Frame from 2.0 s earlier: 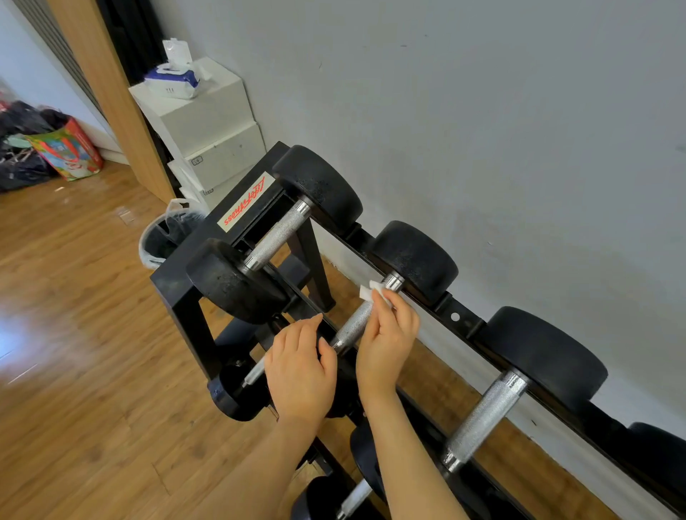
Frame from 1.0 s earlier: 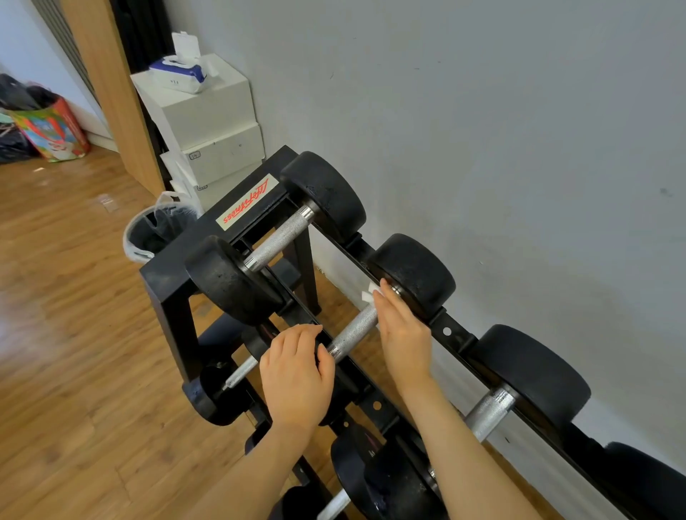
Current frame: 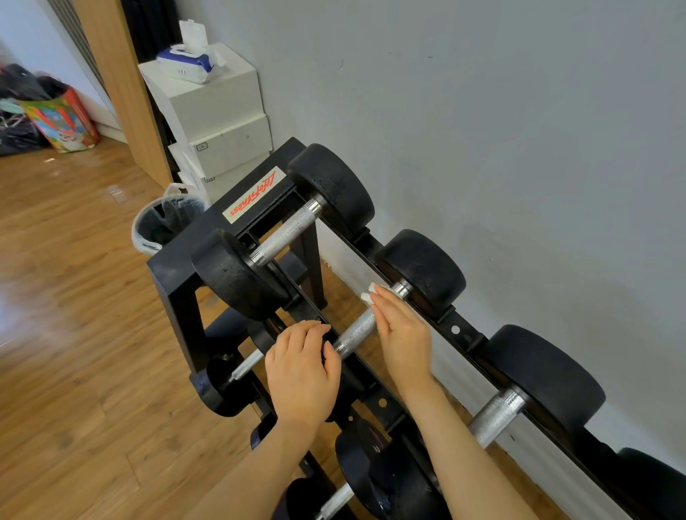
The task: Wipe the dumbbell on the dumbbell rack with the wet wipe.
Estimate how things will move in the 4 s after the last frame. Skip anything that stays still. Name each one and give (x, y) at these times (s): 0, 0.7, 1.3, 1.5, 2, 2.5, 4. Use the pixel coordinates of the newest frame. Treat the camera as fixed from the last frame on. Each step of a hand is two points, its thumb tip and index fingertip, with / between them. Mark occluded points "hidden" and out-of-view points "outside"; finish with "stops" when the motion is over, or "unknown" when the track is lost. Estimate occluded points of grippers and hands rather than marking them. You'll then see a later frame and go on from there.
small white wet wipe: (369, 294) (360, 305) (365, 303) (362, 304) (365, 306) (371, 307) (377, 314)
left hand: (325, 341)/(327, 332) (324, 340)/(327, 332) (324, 340)/(327, 332) (324, 340)/(326, 330) (325, 342)/(324, 324) (324, 341)/(325, 323) (325, 354)/(312, 332)
right hand: (369, 312)/(368, 294) (364, 317)/(366, 298) (371, 315)/(374, 302) (364, 322)/(369, 302) (370, 323)/(373, 306) (372, 324)/(377, 308) (380, 326)/(379, 313)

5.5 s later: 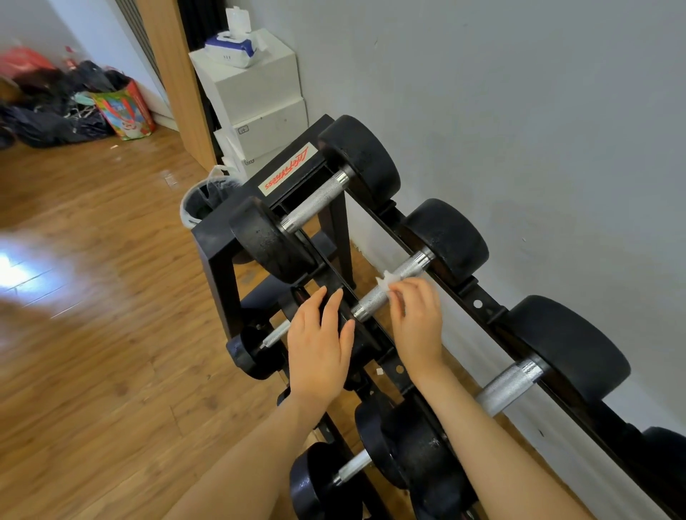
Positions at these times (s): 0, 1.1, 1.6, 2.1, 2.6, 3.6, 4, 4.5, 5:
small white wet wipe: (386, 281) (374, 283) (353, 300) (349, 300) (362, 293) (363, 298) (369, 299) stops
left hand: (347, 317)/(334, 293) (341, 344)/(330, 302) stops
right hand: (388, 295)/(390, 285) (377, 290)/(379, 281) (362, 312)/(360, 302) (356, 313)/(357, 301) (368, 305)/(369, 297) (367, 311)/(367, 299) (373, 313)/(373, 301) stops

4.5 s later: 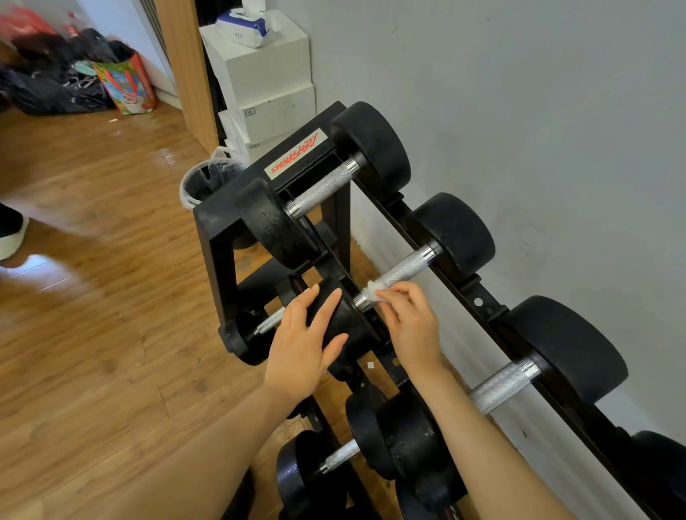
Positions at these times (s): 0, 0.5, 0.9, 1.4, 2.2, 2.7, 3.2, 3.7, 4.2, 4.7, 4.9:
small white wet wipe: (374, 291) (374, 285) (372, 286) (368, 290) (376, 295) (429, 330) (476, 395) (512, 378) (517, 378) (518, 373) (520, 370)
left hand: (341, 334)/(330, 289) (340, 334)/(330, 288) (340, 334)/(330, 288) (341, 334)/(330, 289) (341, 332)/(331, 287) (360, 341)/(358, 302) (422, 413)/(421, 368) (457, 404)/(441, 370) (449, 406)/(437, 376) (454, 409)/(439, 381) (457, 412)/(440, 383)
right hand: (380, 303)/(380, 290) (377, 299)/(377, 288) (377, 300)/(376, 288) (374, 303)/(374, 293) (382, 307)/(380, 296) (433, 349)/(435, 335) (479, 414)/(482, 400) (517, 398)/(518, 382) (525, 392)/(527, 378) (519, 389)/(523, 374) (514, 389)/(523, 368)

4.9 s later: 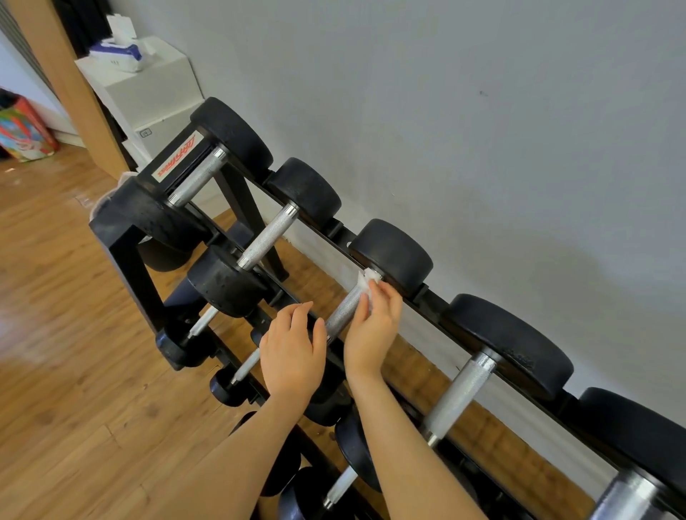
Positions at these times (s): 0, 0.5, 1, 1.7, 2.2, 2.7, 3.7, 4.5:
small white wet wipe: (368, 280) (363, 282) (362, 282) (361, 285) (361, 284) (360, 278) (353, 286) (355, 282)
left hand: (317, 320)/(311, 306) (316, 321)/(309, 308) (316, 320)/(311, 305) (314, 344)/(306, 320) (313, 349)/(305, 320) (313, 351)/(307, 323) stops
right hand: (364, 294)/(371, 278) (358, 300)/(368, 281) (363, 295)/(369, 282) (362, 295)/(367, 285) (363, 293)/(368, 283) (365, 286)/(369, 275) (368, 310)/(362, 282) (366, 311)/(361, 278)

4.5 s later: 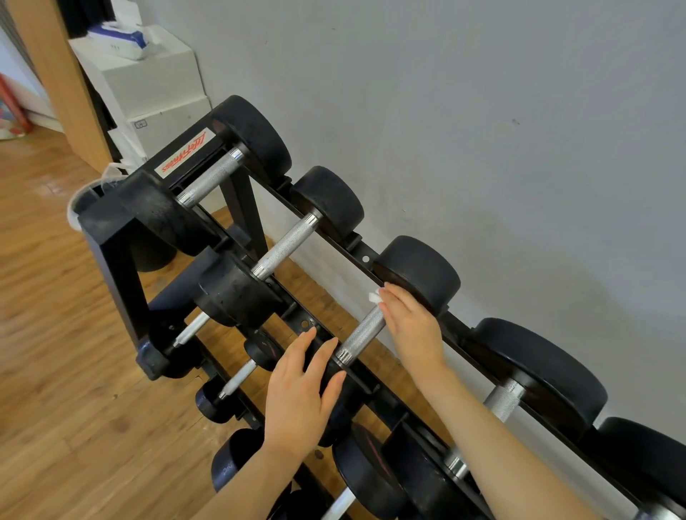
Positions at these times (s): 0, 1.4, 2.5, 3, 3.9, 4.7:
small white wet wipe: (375, 298) (368, 309) (372, 308) (368, 316) (376, 318) (379, 320)
right hand: (386, 328)/(383, 295) (374, 322)/(372, 304) (375, 323)/(376, 309) (375, 331)/(374, 315) (381, 332)/(378, 319) (383, 332)/(380, 317)

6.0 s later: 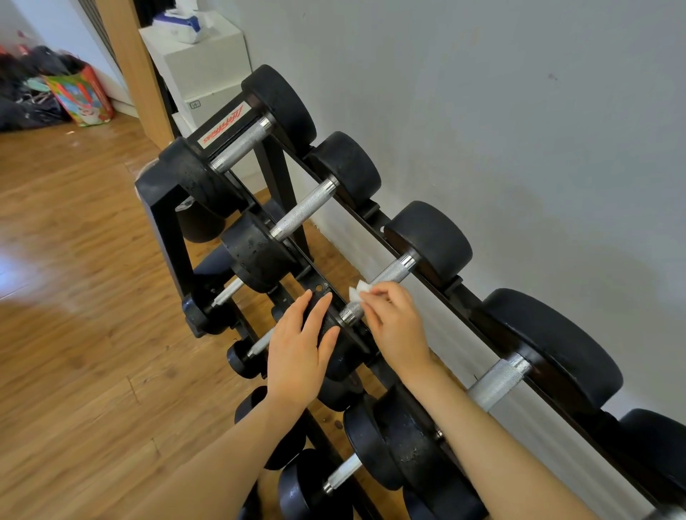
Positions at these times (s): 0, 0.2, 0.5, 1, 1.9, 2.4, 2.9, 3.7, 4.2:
small white wet wipe: (359, 292) (365, 284) (355, 287) (339, 305) (339, 307) (352, 296) (354, 303) (352, 308) (396, 308)
left hand: (333, 326)/(324, 295) (333, 327)/(324, 295) (330, 331)/(321, 298) (323, 343)/(312, 305) stops
right hand: (363, 306)/(363, 295) (371, 298)/(372, 287) (361, 307)/(362, 289) (350, 321)/(346, 305) (352, 323)/(345, 308) (358, 313)/(356, 298) (356, 316)/(355, 305) (357, 321)/(354, 313) (405, 319)/(399, 308)

